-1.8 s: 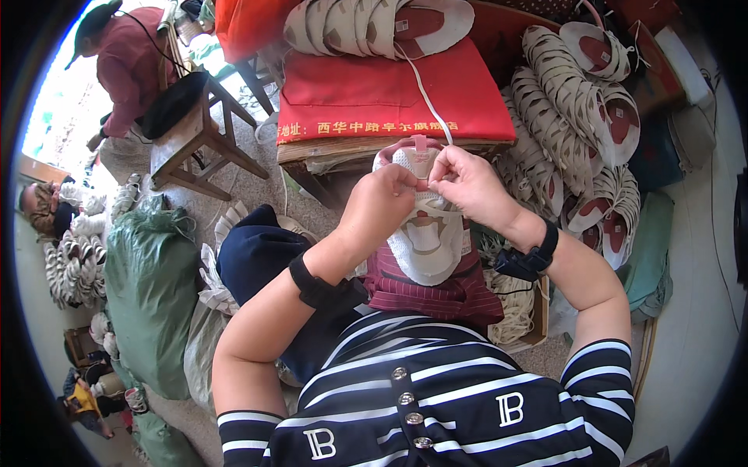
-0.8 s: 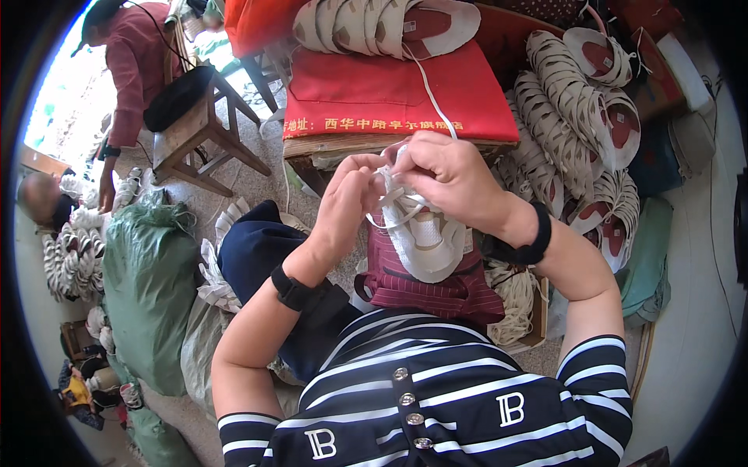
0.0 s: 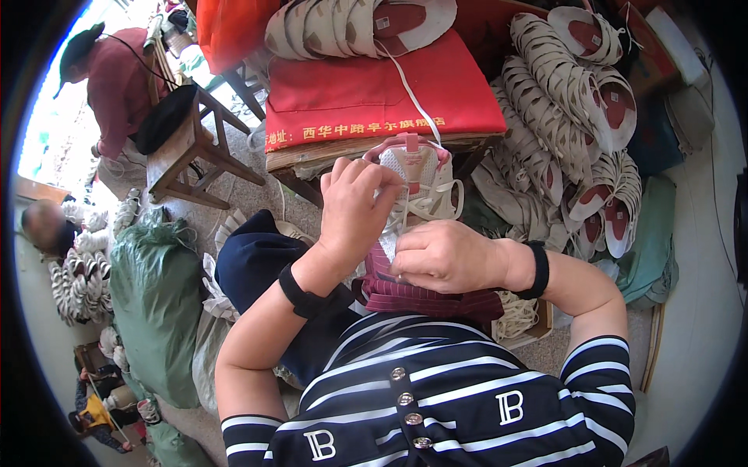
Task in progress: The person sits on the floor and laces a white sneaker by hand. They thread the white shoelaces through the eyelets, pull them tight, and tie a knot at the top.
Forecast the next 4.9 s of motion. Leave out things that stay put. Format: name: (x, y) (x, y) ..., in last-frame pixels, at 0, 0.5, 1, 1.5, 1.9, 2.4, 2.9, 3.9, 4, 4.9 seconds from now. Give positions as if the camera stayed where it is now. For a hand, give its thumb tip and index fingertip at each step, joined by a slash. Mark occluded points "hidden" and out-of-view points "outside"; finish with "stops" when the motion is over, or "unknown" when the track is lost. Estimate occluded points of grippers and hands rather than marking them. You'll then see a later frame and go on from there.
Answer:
left hand: (392, 190)/(391, 184) (394, 190)/(387, 180) (398, 190)/(397, 187) (381, 218)/(377, 212) (380, 233)/(372, 220) (368, 200)/(362, 190) (388, 205)/(382, 202) (244, 137)/(253, 123) (264, 144)/(269, 129) (367, 193)/(372, 178)
right hand: (407, 277)/(410, 270) (434, 182)/(439, 175) (427, 183)/(433, 172) (433, 158)/(432, 162) (536, 102)/(533, 94) (599, 99)/(599, 92) (631, 99)/(631, 93) (576, 119)/(570, 112) (550, 133)/(546, 122) (447, 176)/(431, 178)

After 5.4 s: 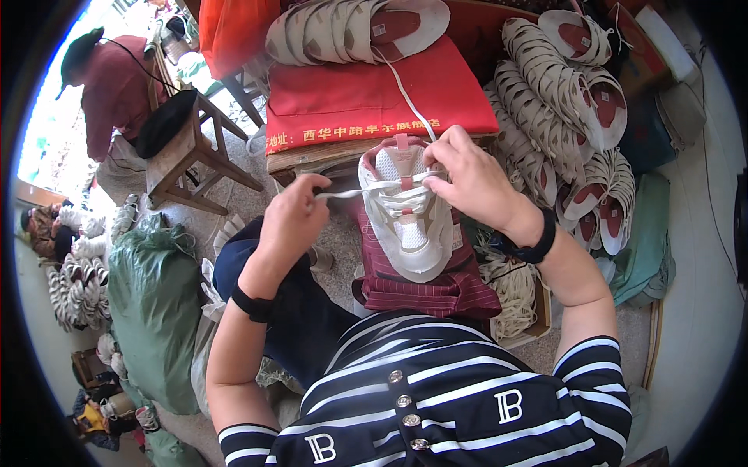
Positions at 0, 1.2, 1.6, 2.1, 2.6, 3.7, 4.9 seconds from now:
left hand: (319, 205)/(323, 185) (250, 153)/(267, 151) (204, 161)/(211, 156) (209, 172)/(212, 164) (334, 167)/(351, 170) (372, 191)/(375, 211) (375, 188)/(366, 182)
right hand: (433, 171)/(433, 159) (446, 180)/(446, 188) (478, 181)/(475, 179) (564, 163)/(558, 161) (459, 170)/(454, 163) (438, 181)/(449, 180) (435, 178)/(442, 173)

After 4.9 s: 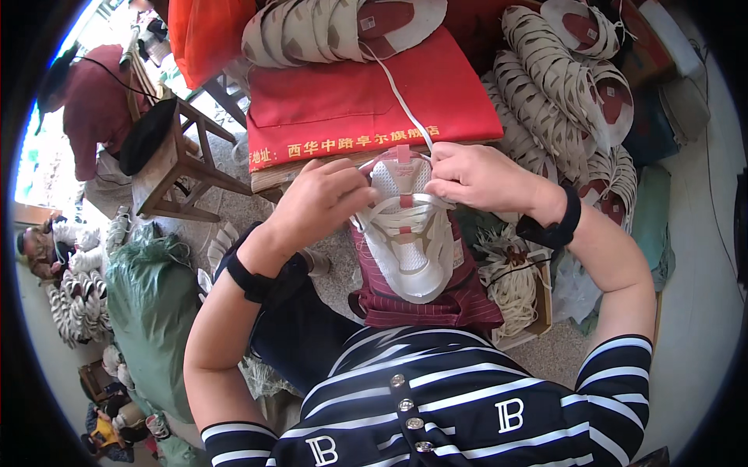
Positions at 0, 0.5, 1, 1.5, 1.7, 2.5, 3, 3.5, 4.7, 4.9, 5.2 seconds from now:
left hand: (370, 208)/(360, 201) (391, 207)/(384, 199) (360, 230)/(369, 225) (362, 234)/(379, 217) (360, 241)/(368, 224) (377, 190)/(371, 191) (380, 195)/(370, 193) (422, 173)/(415, 175) (305, 163)/(342, 164) (300, 150)/(337, 149) (264, 168)/(291, 171)
right hand: (435, 193)/(443, 187) (423, 184)/(429, 184) (424, 205)/(432, 197) (424, 196)/(422, 199) (428, 191)/(425, 193) (410, 178)/(398, 179) (425, 180)/(410, 182) (433, 149)/(413, 146) (483, 90)/(484, 88) (457, 113)/(445, 114) (480, 125)/(475, 123)

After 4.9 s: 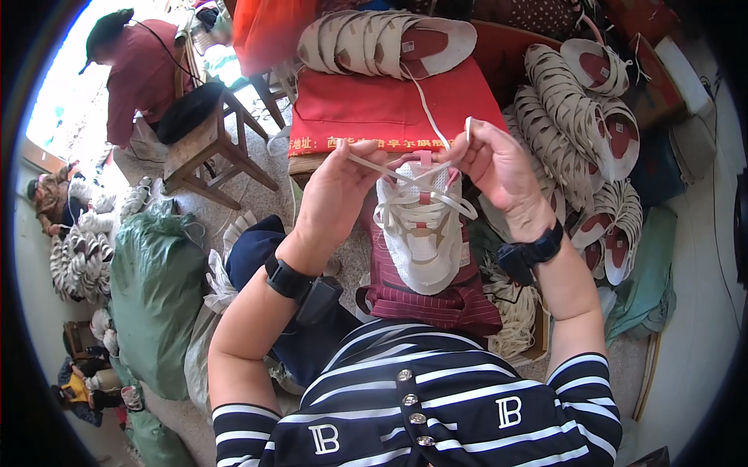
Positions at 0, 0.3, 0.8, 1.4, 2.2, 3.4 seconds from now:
left hand: (341, 139)/(372, 143) (305, 151)/(328, 157) (355, 167)/(370, 181) (380, 196)/(370, 210) (385, 191)/(386, 182) (391, 158)/(401, 167)
right hand: (475, 125)/(465, 125) (493, 138)/(489, 138) (469, 189)/(464, 189) (454, 194)/(457, 185) (456, 190)/(457, 180) (459, 158)/(441, 176)

